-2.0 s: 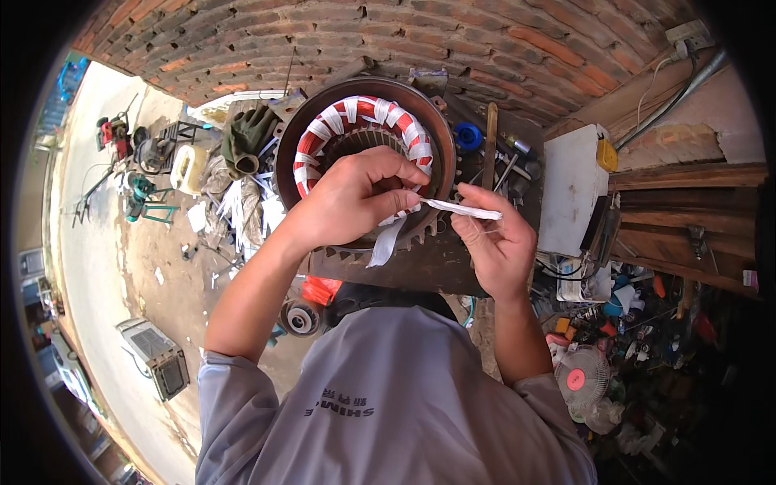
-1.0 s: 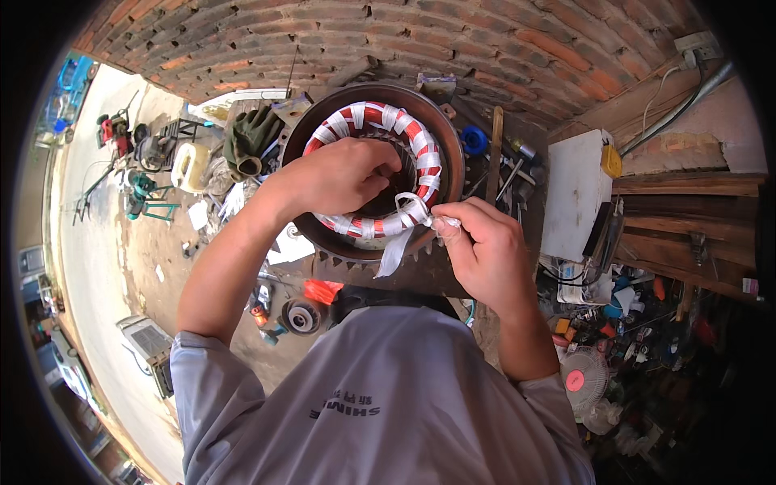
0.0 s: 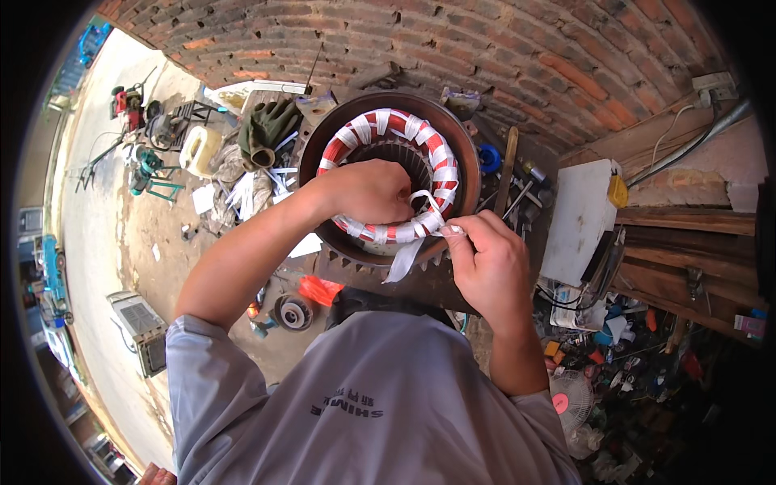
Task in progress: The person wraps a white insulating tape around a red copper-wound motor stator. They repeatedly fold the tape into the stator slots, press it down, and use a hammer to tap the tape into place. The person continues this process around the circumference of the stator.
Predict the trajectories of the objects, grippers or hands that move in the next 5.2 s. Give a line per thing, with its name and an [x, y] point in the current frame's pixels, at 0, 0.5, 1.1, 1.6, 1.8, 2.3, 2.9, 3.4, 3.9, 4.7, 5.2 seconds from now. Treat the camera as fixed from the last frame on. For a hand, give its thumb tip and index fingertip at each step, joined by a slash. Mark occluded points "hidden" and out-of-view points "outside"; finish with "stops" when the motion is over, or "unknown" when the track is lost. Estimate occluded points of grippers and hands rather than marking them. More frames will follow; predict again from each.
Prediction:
white insulating tape strip: [434, 216] [430, 217] [430, 214] [429, 218] [431, 221] [428, 222] [437, 225] [466, 221] [452, 230] [461, 234] [456, 214]
left hand: [405, 213]/[392, 208] [410, 209]/[398, 208] [407, 203]/[396, 206] [401, 211]/[391, 204] [391, 204]/[390, 200] [412, 212]/[411, 210] [415, 228]/[412, 219] [418, 229]/[413, 222] [425, 244]/[422, 227] [428, 259]/[417, 238] [392, 287]/[382, 249]
right hand: [450, 227]/[453, 225] [451, 228]/[453, 225] [449, 230]/[452, 228] [447, 230]/[450, 227] [446, 230]/[450, 228] [447, 227]/[451, 225] [474, 220]/[475, 220] [525, 202]/[514, 203] [465, 192]/[478, 224] [483, 237]/[501, 246] [507, 151]/[502, 187]

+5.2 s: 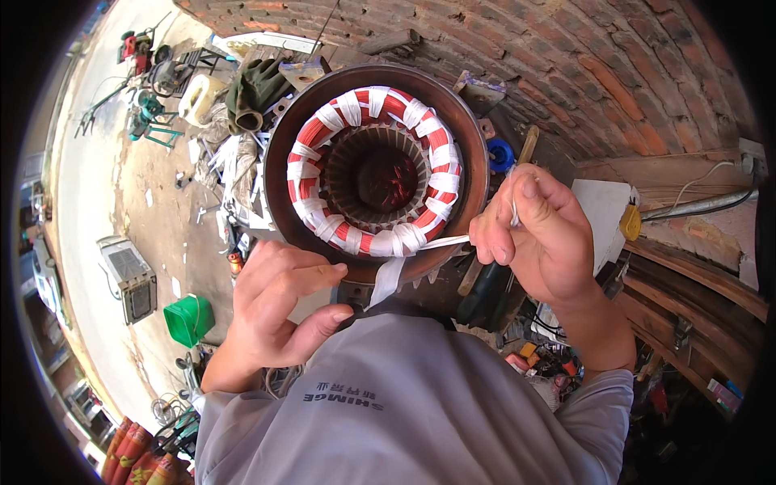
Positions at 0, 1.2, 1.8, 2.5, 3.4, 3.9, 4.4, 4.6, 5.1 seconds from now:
white insulating tape strip: [444, 241] [392, 246] [414, 255] [391, 244] [395, 241] [404, 239] [400, 248] [398, 247] [407, 251]
left hand: [357, 305]/[349, 263] [409, 251]/[401, 241] [401, 247]/[404, 238] [387, 244]/[379, 238] [387, 252]/[388, 252] [382, 255]/[389, 255] [374, 267]/[379, 265] [385, 269]/[383, 268] [368, 276]/[385, 269]
right hand: [526, 173]/[509, 218] [424, 265]/[433, 236] [422, 225]/[421, 219] [404, 254]/[409, 250] [414, 243]/[411, 234] [418, 237]/[407, 220] [436, 231]/[427, 225] [411, 238]/[411, 231] [444, 262]/[441, 252]

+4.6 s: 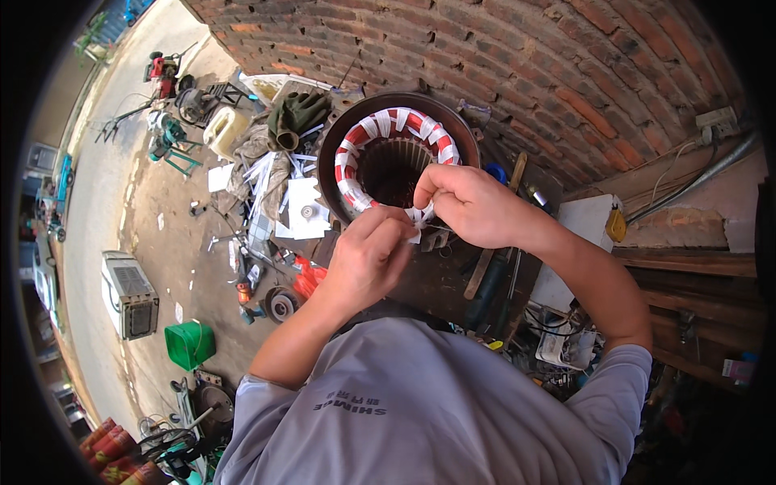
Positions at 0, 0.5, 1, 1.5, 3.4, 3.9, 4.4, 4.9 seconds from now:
white insulating tape strip: [420, 221] [427, 224] [427, 226] [427, 219] [428, 210] [431, 218] [431, 207] [428, 210]
left hand: [408, 242]/[408, 236] [394, 248]/[410, 237] [378, 249]/[391, 244] [380, 242]/[392, 236] [415, 223]/[411, 217] [420, 227]/[429, 214] [423, 219]/[428, 197] [418, 214]/[418, 194]
right hand: [431, 210]/[430, 208] [456, 231]/[453, 225] [476, 225]/[472, 228] [483, 205]/[477, 206] [436, 222]/[429, 198] [440, 221]/[440, 205] [441, 201]/[439, 195] [431, 217]/[435, 197]

